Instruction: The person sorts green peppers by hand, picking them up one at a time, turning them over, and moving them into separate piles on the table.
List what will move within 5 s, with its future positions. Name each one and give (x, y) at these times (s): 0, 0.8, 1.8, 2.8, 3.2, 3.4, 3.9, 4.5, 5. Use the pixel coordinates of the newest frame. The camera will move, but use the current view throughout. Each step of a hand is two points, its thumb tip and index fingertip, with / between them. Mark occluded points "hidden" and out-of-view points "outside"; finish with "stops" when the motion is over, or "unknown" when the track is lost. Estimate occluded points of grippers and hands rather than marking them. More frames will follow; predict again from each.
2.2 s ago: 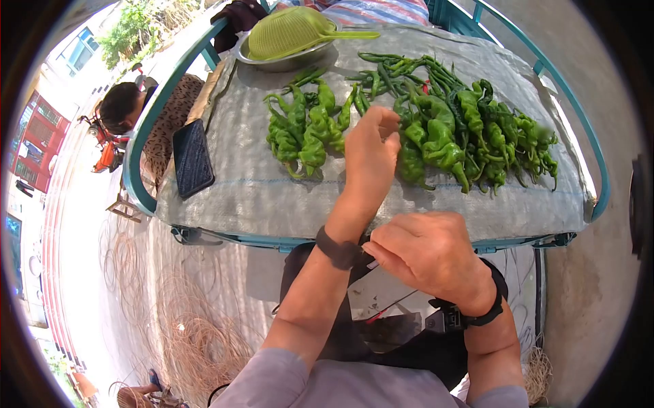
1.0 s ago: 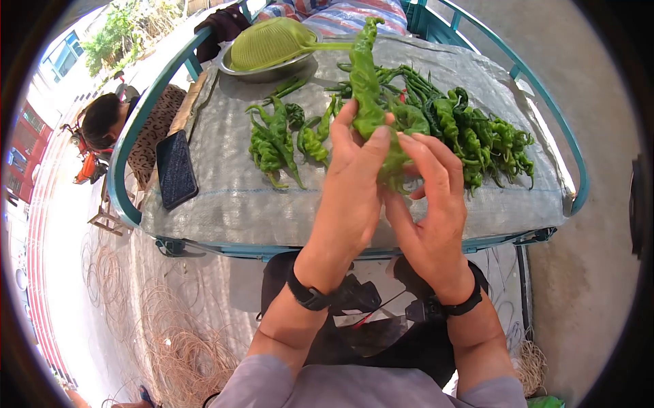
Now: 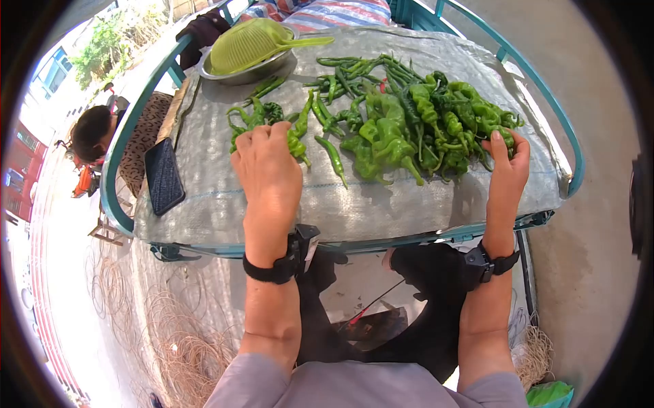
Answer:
long twisted light green pepper: (490, 117) (471, 77) stops
crinkled lime green pepper: (298, 135) (306, 102) (341, 120) stops
thin smooth green chili: (332, 157) (332, 157) (279, 128) (299, 152) stops
small curled dark green pepper: (274, 111) (274, 111) (274, 111) (274, 111) (274, 111) (274, 111) (274, 120) (312, 120) (315, 122)
wrinkled medium green pepper: (248, 151) (248, 151) (248, 151) (248, 151) (248, 151) (248, 151) (248, 151) (248, 151) (237, 126)
left hand: (279, 153)/(284, 126) (304, 144)/(308, 120) (266, 148)/(254, 132) (304, 159)/(303, 154) (292, 139)/(279, 126) (291, 140)/(279, 132) (287, 134)/(281, 133) (307, 134)/(297, 123) (257, 150)/(242, 129)
right hand: (499, 131)/(503, 129) (504, 138)/(515, 124) (485, 136)/(490, 119) (460, 135)/(457, 124) (458, 137)/(452, 128) (457, 142)/(450, 133) (459, 153)/(452, 143) (447, 153)/(442, 143) (438, 153)/(433, 141)

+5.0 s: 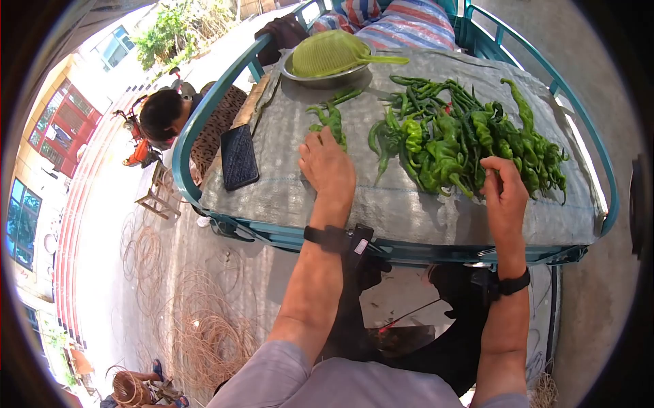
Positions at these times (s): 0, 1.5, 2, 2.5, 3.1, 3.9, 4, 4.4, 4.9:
long wrinkled pale green pepper: (334, 120) (341, 123) (412, 127) (413, 133) stops
short stubby green pepper: (314, 140) (314, 140) (314, 140) (315, 135) (372, 117) (396, 152) (373, 128) (371, 143) (375, 147)
wrinkled medium green pepper: (321, 124) (396, 149) stops
left hand: (335, 149)/(324, 128) (345, 137)/(339, 129) (406, 149)/(400, 140) (335, 147)/(326, 137) (361, 127)/(366, 130) (393, 142)/(395, 128) (386, 138)/(379, 126) (370, 152)/(356, 140) (361, 140)/(351, 138)
right hand: (490, 173)/(487, 162) (489, 172)/(487, 156) (488, 170)/(487, 156) (487, 172)/(485, 159) (485, 187)/(490, 173) (401, 188)/(404, 188) (394, 200)/(399, 199) (381, 221)/(390, 220) (388, 226)/(394, 225)

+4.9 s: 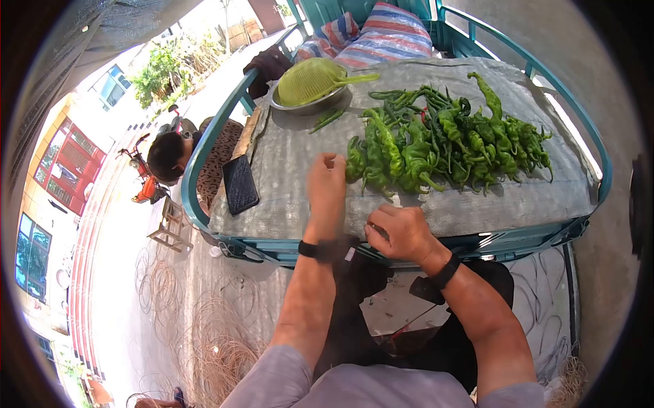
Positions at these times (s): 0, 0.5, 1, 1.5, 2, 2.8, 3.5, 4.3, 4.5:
slender dark green chili: (328, 120) (328, 120) (334, 118) (326, 139) (355, 190) (359, 134) (355, 148) (343, 149) (339, 152)
left hand: (341, 156)/(334, 156) (328, 119)/(326, 111) (329, 126)/(321, 110) (329, 146)/(319, 129) (344, 210)/(356, 184) (317, 161)/(314, 153) (368, 179)/(368, 175) (333, 158)/(329, 154) (330, 159)/(327, 154)
right hand: (371, 227)/(376, 226) (373, 226)/(376, 224) (373, 224)/(376, 224) (373, 222)/(376, 223) (379, 210)/(387, 173) (391, 189)/(397, 192) (366, 202)/(366, 212) (369, 217)/(375, 220) (369, 218)/(375, 220)

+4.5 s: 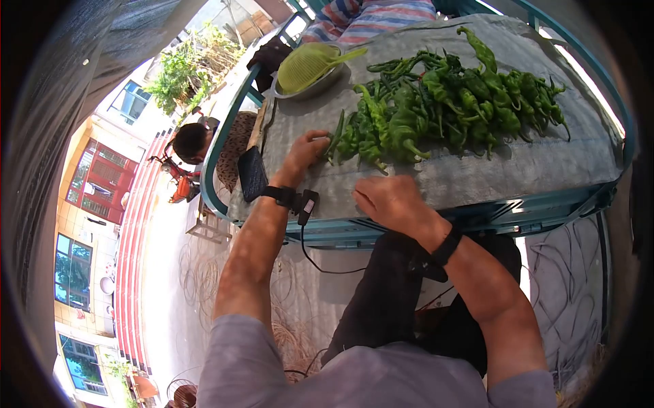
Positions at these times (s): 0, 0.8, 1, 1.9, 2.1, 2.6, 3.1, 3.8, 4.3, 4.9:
short stubby green pepper: (347, 141) (347, 141) (347, 141) (347, 141) (347, 141) (334, 137) (346, 161) (325, 165) (330, 143) (325, 142)
left hand: (328, 139)/(327, 134) (318, 138)/(321, 127) (321, 140)/(327, 130) (330, 140)/(318, 124) (338, 137)/(325, 124) (328, 142)/(326, 135) (346, 156)/(354, 151) (313, 144)/(320, 149) (330, 134)/(327, 127) (323, 128)/(321, 129)
right hand: (358, 193)/(365, 194) (356, 187)/(362, 186) (360, 179)/(365, 178) (363, 182)/(369, 184) (365, 183)/(369, 183) (363, 180)/(369, 179) (359, 179)/(371, 180) stops

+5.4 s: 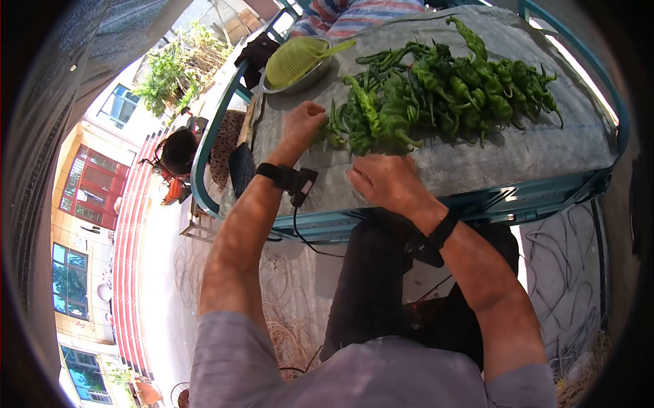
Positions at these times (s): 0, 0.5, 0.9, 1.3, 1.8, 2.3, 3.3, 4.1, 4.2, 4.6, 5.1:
long wrinkled pale green pepper: (366, 104) (366, 104) (366, 104) (366, 104) (366, 104) (366, 104) (366, 104) (366, 104) (366, 104) (361, 97) (342, 124)
wrinkled medium green pepper: (355, 122) (355, 122) (355, 122) (356, 119) (331, 102) (318, 117) (322, 101) stops
left hand: (324, 116)/(320, 110) (335, 101)/(321, 100) (317, 105)/(306, 98) (364, 122)/(341, 112) (340, 108)/(330, 107) (332, 130)/(321, 124) (346, 129)/(350, 109) (335, 136)/(348, 117) (342, 130)/(351, 111) (362, 105)/(352, 102) (351, 139)/(337, 129)
right hand: (355, 172)/(364, 174) (356, 173)/(364, 175) (356, 171)/(365, 174) (355, 178)/(363, 178) (356, 166)/(366, 168) (358, 164)/(366, 169) (363, 182)/(367, 180) (370, 179)/(375, 176) (371, 179)/(377, 177) (372, 169)/(378, 163) (365, 173)/(369, 164)

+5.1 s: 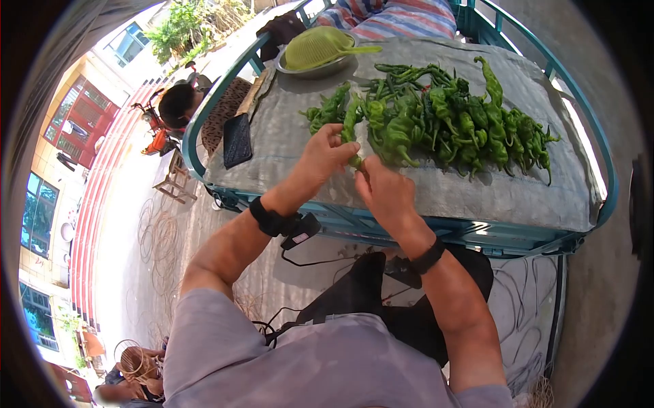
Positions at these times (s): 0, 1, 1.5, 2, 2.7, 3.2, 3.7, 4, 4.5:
crinkled lime green pepper: (375, 112) (373, 101) (362, 112) (361, 122) (343, 89) (328, 107) (328, 107) (328, 107) hidden
long wrinkled pale green pepper: (350, 124) (327, 104) (327, 104) (327, 104) hidden hidden hidden hidden hidden
thick crumpled green pepper: (402, 117) (402, 117) (402, 117) (402, 117) (402, 117) (402, 117) (402, 117) (403, 115) (338, 88)
left hand: (356, 141)/(343, 127) (382, 111)/(367, 96) (363, 123)/(347, 105) (350, 133)/(338, 125) (347, 110)/(332, 87) (389, 128)/(373, 110) (394, 118)/(392, 116) (409, 135)/(394, 126) (344, 106)/(329, 92)
right hand: (359, 175)/(365, 168) (360, 184)/(362, 181) (364, 173)/(371, 156) (361, 165)/(370, 157) (362, 171)/(367, 167) (364, 174)/(366, 173) (365, 177)/(367, 178) stops

